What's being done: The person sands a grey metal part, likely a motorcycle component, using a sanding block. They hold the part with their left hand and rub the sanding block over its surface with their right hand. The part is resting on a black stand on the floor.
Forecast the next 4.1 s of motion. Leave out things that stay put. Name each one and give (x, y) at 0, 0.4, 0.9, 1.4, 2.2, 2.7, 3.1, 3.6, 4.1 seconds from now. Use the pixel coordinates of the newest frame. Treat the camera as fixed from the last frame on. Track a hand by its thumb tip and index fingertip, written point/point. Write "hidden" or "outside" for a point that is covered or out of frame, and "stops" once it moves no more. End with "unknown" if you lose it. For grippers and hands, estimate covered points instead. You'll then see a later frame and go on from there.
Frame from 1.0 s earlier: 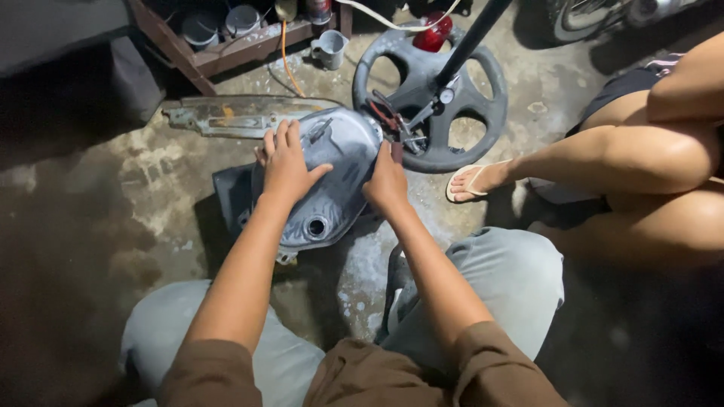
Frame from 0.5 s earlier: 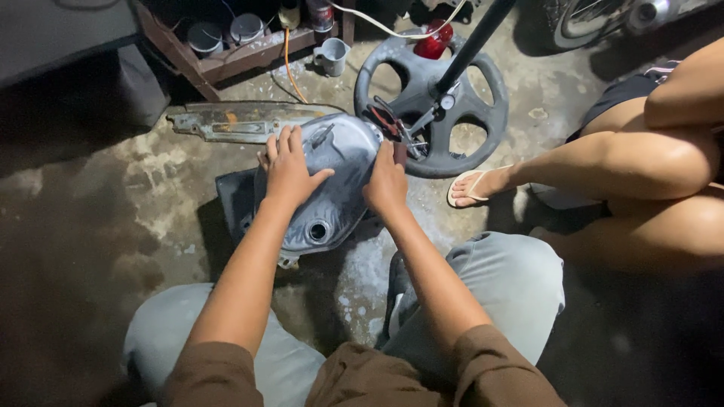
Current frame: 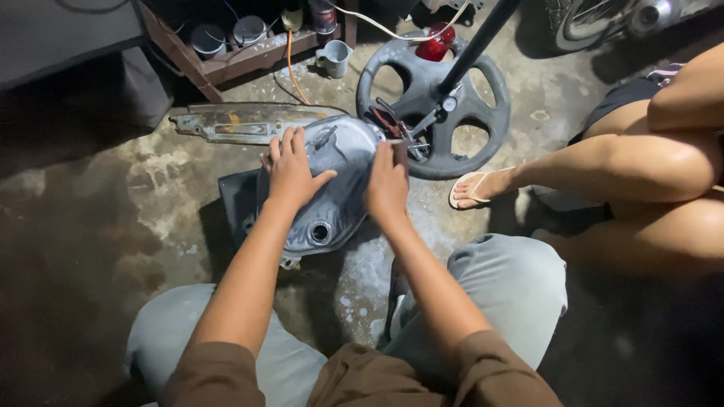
dark red sandpaper: (399, 153) (399, 167) (402, 165) (403, 167) (418, 160) (396, 160) (412, 161) (428, 148) (403, 155)
left hand: (333, 175)/(302, 130) (333, 175)/(301, 130) (333, 176)/(302, 131) (334, 177)/(302, 132) (359, 147)/(330, 109) (383, 153)/(375, 146) (411, 166)/(397, 163) (279, 157)/(266, 158) (260, 211)/(249, 221)
right hand: (377, 186)/(385, 146) (375, 189)/(386, 152) (374, 190)/(385, 153) (376, 193)/(387, 156) (431, 178)/(429, 138) (438, 192)/(425, 133) (402, 180)/(408, 160) (419, 154)/(427, 167) (390, 167)/(401, 166)

